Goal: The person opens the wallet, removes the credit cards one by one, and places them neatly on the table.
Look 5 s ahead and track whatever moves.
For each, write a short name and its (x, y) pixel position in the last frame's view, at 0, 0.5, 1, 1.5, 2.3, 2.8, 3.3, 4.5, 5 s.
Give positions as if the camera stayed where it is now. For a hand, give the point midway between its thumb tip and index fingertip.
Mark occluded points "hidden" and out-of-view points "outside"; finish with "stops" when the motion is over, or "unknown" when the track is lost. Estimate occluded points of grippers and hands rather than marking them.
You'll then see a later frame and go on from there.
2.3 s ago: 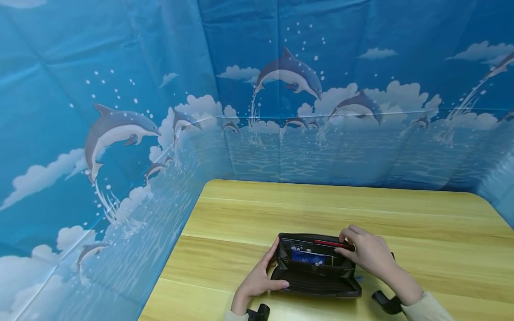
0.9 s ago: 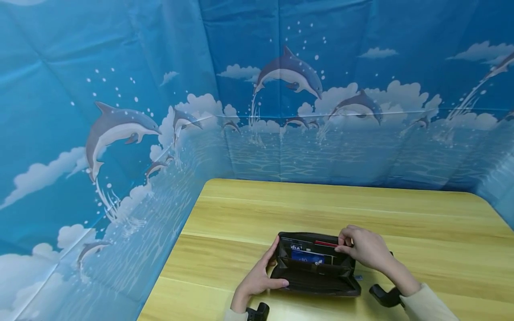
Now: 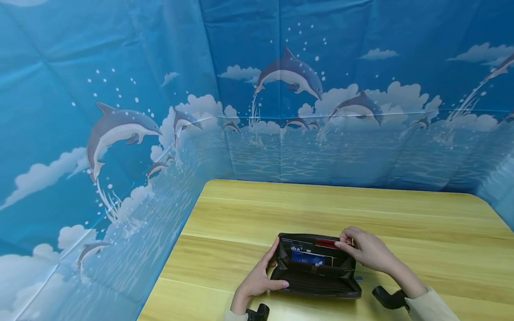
red card with black stripe: (331, 244) (334, 244) (334, 244) (335, 242) (336, 242) (337, 239) (337, 236) (369, 233) (386, 240)
right hand: (347, 245) (348, 249) (350, 247) (354, 245) (357, 246) (357, 243) (357, 239) (389, 229) (405, 235)

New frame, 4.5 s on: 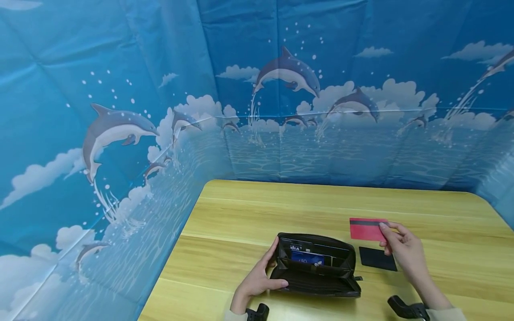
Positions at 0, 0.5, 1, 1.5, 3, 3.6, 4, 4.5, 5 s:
red card with black stripe: (369, 229) (385, 235) (402, 248) (412, 259) (413, 262) stops
right hand: (388, 225) (404, 230) (421, 243) (432, 253) (437, 262) (437, 263) (439, 262) (418, 241) (342, 226)

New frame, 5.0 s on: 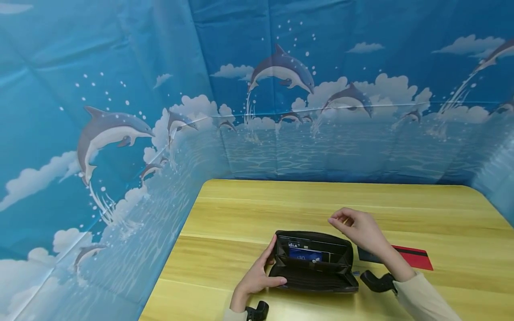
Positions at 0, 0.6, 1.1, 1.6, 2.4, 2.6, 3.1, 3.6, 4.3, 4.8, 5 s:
right hand: (338, 222) (304, 241) (306, 241) (307, 240) stops

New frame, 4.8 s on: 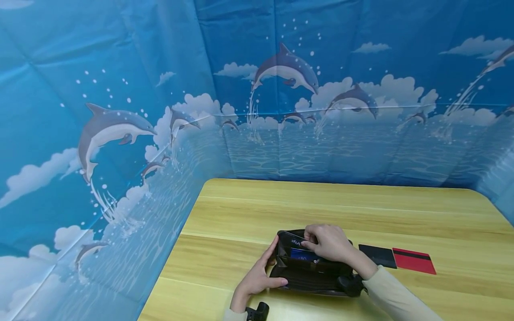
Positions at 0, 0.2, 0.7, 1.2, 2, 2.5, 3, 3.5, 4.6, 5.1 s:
black VIP card: (297, 242) (297, 242) (298, 242) (297, 240) (298, 235) (300, 230) (301, 231) (302, 230) (337, 214) (384, 216)
right hand: (313, 244) (313, 244) (314, 248) (315, 243) (314, 237) (316, 231) (319, 232) (321, 231) (355, 219) (402, 217)

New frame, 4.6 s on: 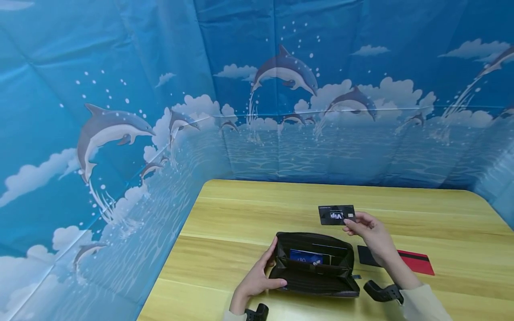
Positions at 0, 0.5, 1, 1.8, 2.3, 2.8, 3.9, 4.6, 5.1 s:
black VIP card: (337, 215) (383, 217) (416, 233) (450, 253) (456, 259) (457, 262) (453, 263) stops
right hand: (354, 220) (401, 218) (437, 234) (479, 253) (484, 259) (482, 267) (485, 273) stops

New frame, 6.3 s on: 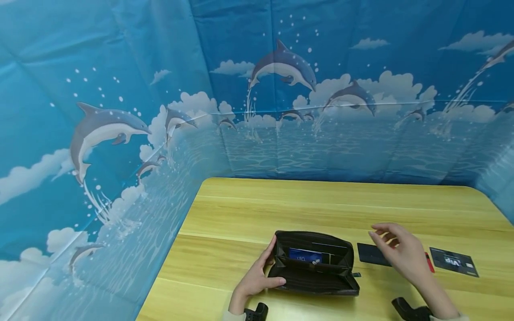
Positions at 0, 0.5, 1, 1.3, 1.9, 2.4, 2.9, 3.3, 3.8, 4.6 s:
right hand: (379, 232) (332, 250) (334, 246) (336, 249) (337, 249) (338, 251) (338, 249) (338, 248) (338, 246) (339, 242)

